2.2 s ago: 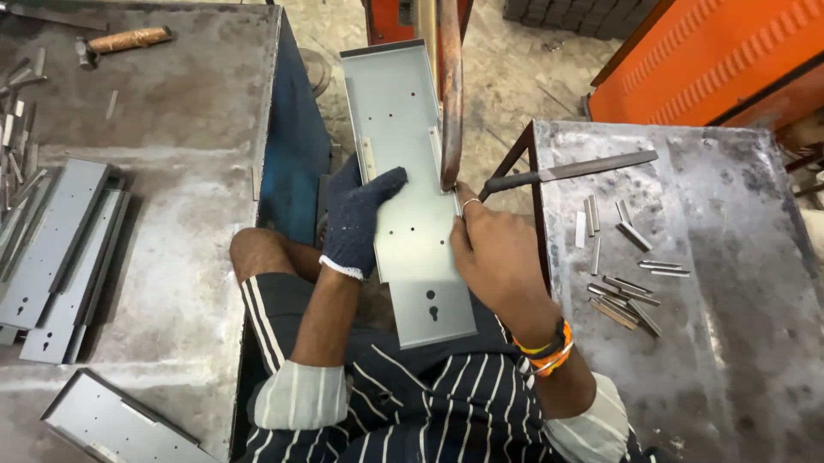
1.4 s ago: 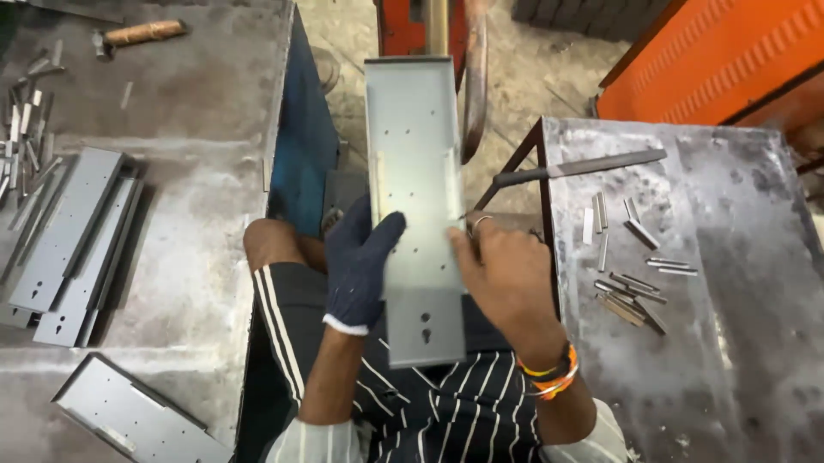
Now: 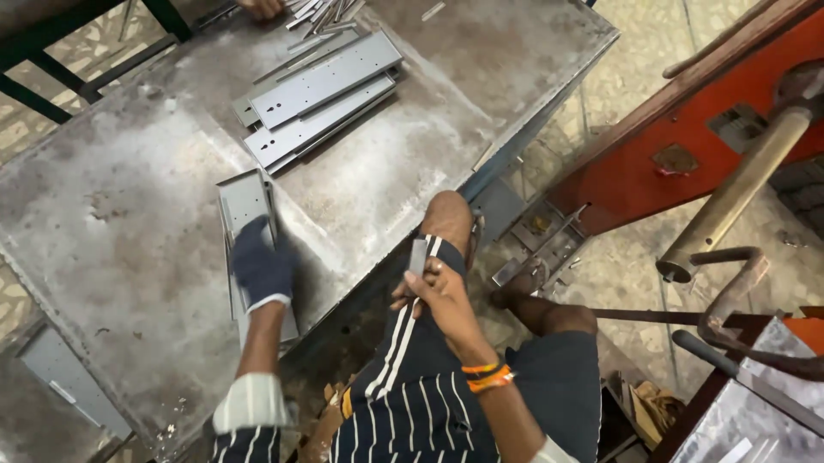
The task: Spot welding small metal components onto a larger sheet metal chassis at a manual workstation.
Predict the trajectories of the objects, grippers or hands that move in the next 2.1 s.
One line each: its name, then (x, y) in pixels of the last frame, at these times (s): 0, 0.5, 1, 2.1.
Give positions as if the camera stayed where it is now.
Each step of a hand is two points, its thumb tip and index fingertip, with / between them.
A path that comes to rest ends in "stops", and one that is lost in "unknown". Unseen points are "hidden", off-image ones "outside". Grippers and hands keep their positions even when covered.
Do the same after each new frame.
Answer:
grey sheet metal chassis plate: (255, 261) (244, 229) stops
grey sheet metal chassis plate: (326, 80) (317, 67) (333, 96) (386, 163)
flat grey metal gauge strip: (417, 260) (393, 259) (395, 258) (401, 257)
left hand: (282, 235)/(264, 218) (328, 90)/(292, 47) (347, 114)/(312, 94) (379, 142)/(369, 145)
right hand: (410, 276)/(408, 276) (391, 269)/(388, 265) (393, 269)/(387, 266) (399, 268)/(395, 264)

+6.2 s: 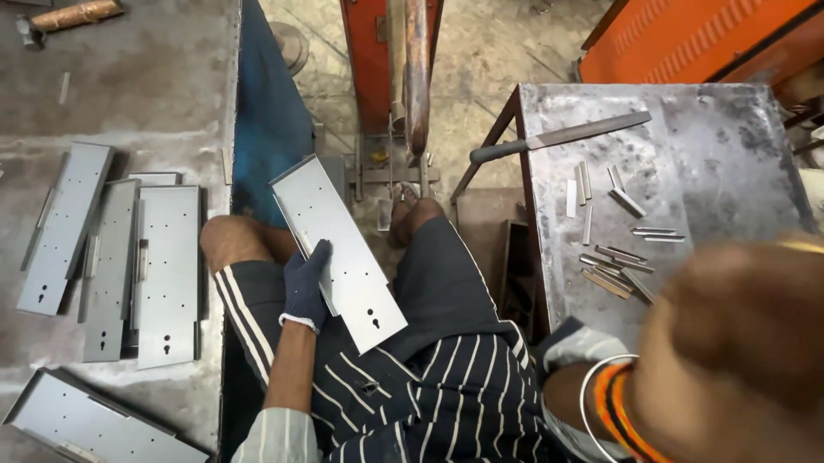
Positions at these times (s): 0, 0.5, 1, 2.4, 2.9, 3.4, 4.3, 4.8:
grey sheet metal chassis plate: (339, 253) (398, 236) (410, 234) (406, 257) (380, 247) (373, 243) (382, 195) (386, 170)
flat grey metal gauge strip: hidden (493, 210) hidden (413, 243) (409, 230) (418, 217) (438, 189) hidden
small narrow metal bracket: (587, 223) (587, 223) (587, 223) (405, 235) hidden hidden (420, 161) (427, 154)
left hand: (324, 245)/(329, 243) (371, 211)/(377, 206) (382, 219)/(385, 212) (392, 245)/(395, 234) (385, 246)/(381, 238) (377, 246)/(373, 233) (381, 194)/(381, 172) (386, 171)/(379, 146)
right hand: outside/(784, 242) (482, 199)/(468, 214) (571, 224)/(580, 228) (415, 250)/(425, 242) (408, 237)/(413, 229) (417, 231)/(433, 205) (426, 184)/(436, 155) (436, 197)/(445, 152)

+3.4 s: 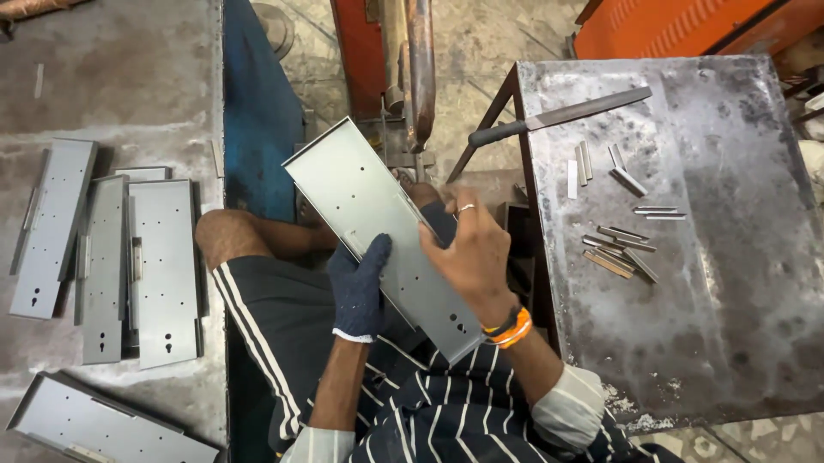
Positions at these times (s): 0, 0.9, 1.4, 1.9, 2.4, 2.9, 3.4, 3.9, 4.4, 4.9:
grey sheet metal chassis plate: (384, 240) (397, 194) (399, 168) (390, 142) (378, 169) (136, 388) (88, 414) stops
grey sheet metal chassis plate: (165, 273) (165, 273) (165, 273) (165, 273) (165, 273) (165, 273) (165, 273) (181, 265) (153, 195) (399, 236)
flat grey metal gauge strip: (425, 211) (447, 182) hidden hidden hidden (252, 366) (249, 363) (281, 318) hidden hidden
small narrow metal bracket: hidden (433, 155) (441, 147) (430, 121) (422, 148) hidden hidden hidden hidden hidden
left hand: (382, 242)/(377, 228) (388, 190)/(386, 167) (392, 165)/(383, 139) (379, 136)/(373, 113) (372, 180)/(366, 154) (146, 384)/(139, 383) (145, 356)/(101, 359) (185, 268)/(146, 275) (140, 196)/(123, 181) (371, 224)/(369, 213)
right hand: (424, 225)/(439, 198) (434, 178)/(443, 147) (444, 191)/(453, 143) (446, 194)/(445, 141) (433, 206)/(454, 200) (270, 366)/(290, 359) (266, 357)/(257, 355) (291, 327)/(279, 314) (391, 241)/(391, 222) (569, 191)/(578, 193)

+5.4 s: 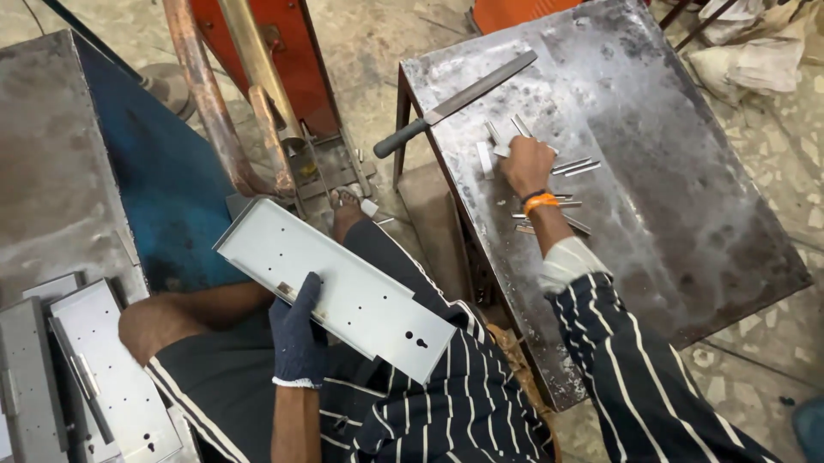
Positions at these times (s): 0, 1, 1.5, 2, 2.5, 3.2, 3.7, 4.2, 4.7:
grey sheet metal chassis plate: (335, 289) (314, 293) (292, 305) (285, 275) (290, 274) (258, 207) (271, 221) (203, 302) outside
flat grey metal gauge strip: hidden (308, 284) (339, 271) (338, 230) (341, 235) hidden hidden hidden (200, 454)
small narrow metal bracket: (500, 144) (405, 205) (291, 279) (293, 230) (297, 232) (287, 187) (297, 202) (217, 265) hidden
left hand: (312, 282)/(316, 274) (318, 290)/(319, 279) (293, 292)/(294, 273) (277, 250)/(268, 222) (284, 250)/(280, 229) (247, 177)/(247, 157) (263, 189)/(260, 165) (196, 288)/(174, 270) outside
right hand: (503, 154)/(513, 153) (319, 290)/(316, 277) (331, 274)/(334, 244) (327, 229)/(352, 238) (332, 233)/(351, 242) (340, 238)/(347, 217) (345, 259)/(348, 214) (269, 300)/(304, 302) (212, 455)/(242, 441)

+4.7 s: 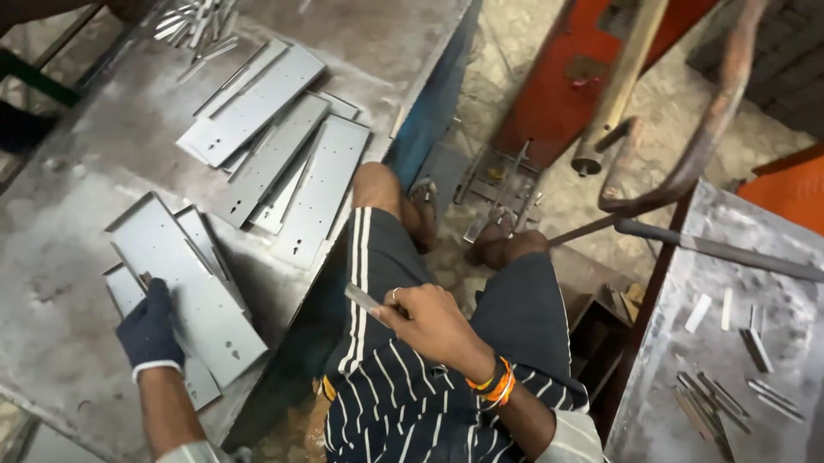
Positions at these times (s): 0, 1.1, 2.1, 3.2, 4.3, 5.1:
grey sheet metal chassis plate: (322, 190) (305, 127) (519, 254) (547, 268) (543, 258) (595, 230)
flat grey metal gauge strip: (366, 301) (424, 270) hidden (589, 250) (586, 270) (639, 236)
small narrow metal bracket: (726, 309) (726, 309) (722, 288) (591, 247) (590, 250) (662, 212)
left hand: (165, 283)/(169, 294) (324, 176)/(257, 132) (502, 225)/(500, 221) (533, 249)/(534, 249) (529, 252)/(528, 243) (579, 214)/(582, 195)
right hand: (376, 311)/(391, 320) (438, 290)/(428, 275) (706, 299)/(708, 307) (592, 276)/(606, 277) (579, 266)/(604, 248) (637, 231)/(643, 232)

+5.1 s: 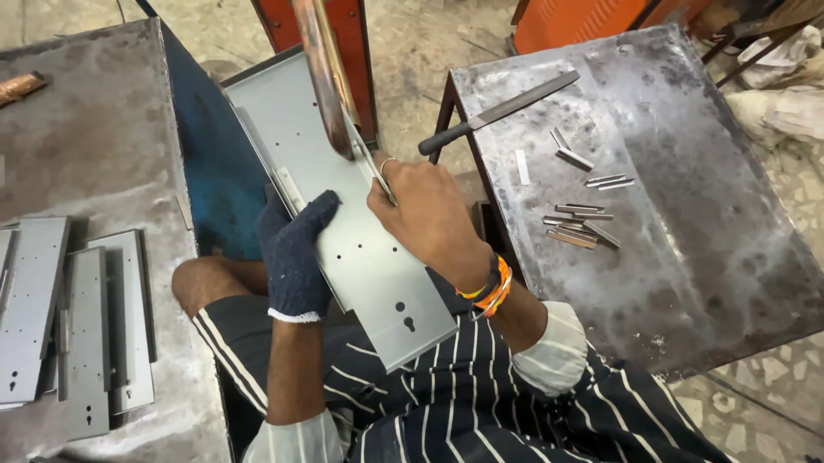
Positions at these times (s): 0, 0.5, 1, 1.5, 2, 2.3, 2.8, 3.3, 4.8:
grey sheet metal chassis plate: (340, 210) (340, 205) (335, 210) (343, 219) (344, 204) (328, 193) (326, 178) (319, 171) (334, 201)
small narrow metal bracket: (366, 161) (359, 159) (353, 166) (354, 171) (355, 160) (346, 168) (350, 154) (342, 155) (363, 175)
left hand: (329, 202)/(323, 184) (329, 200)/(325, 186) (328, 205)/(322, 189) (331, 212)/(327, 200) (332, 206)/(328, 190) (315, 184)/(312, 169) (315, 164)/(313, 152) (307, 159)/(306, 146) (322, 189)/(318, 173)
right hand: (375, 182)/(385, 177) (375, 184)/(382, 165) (373, 190)/(385, 179) (374, 197)/(386, 187) (371, 195)/(393, 188) (381, 205)/(380, 161) (380, 191)/(375, 151) (381, 196)/(378, 159) (391, 238)/(392, 207)

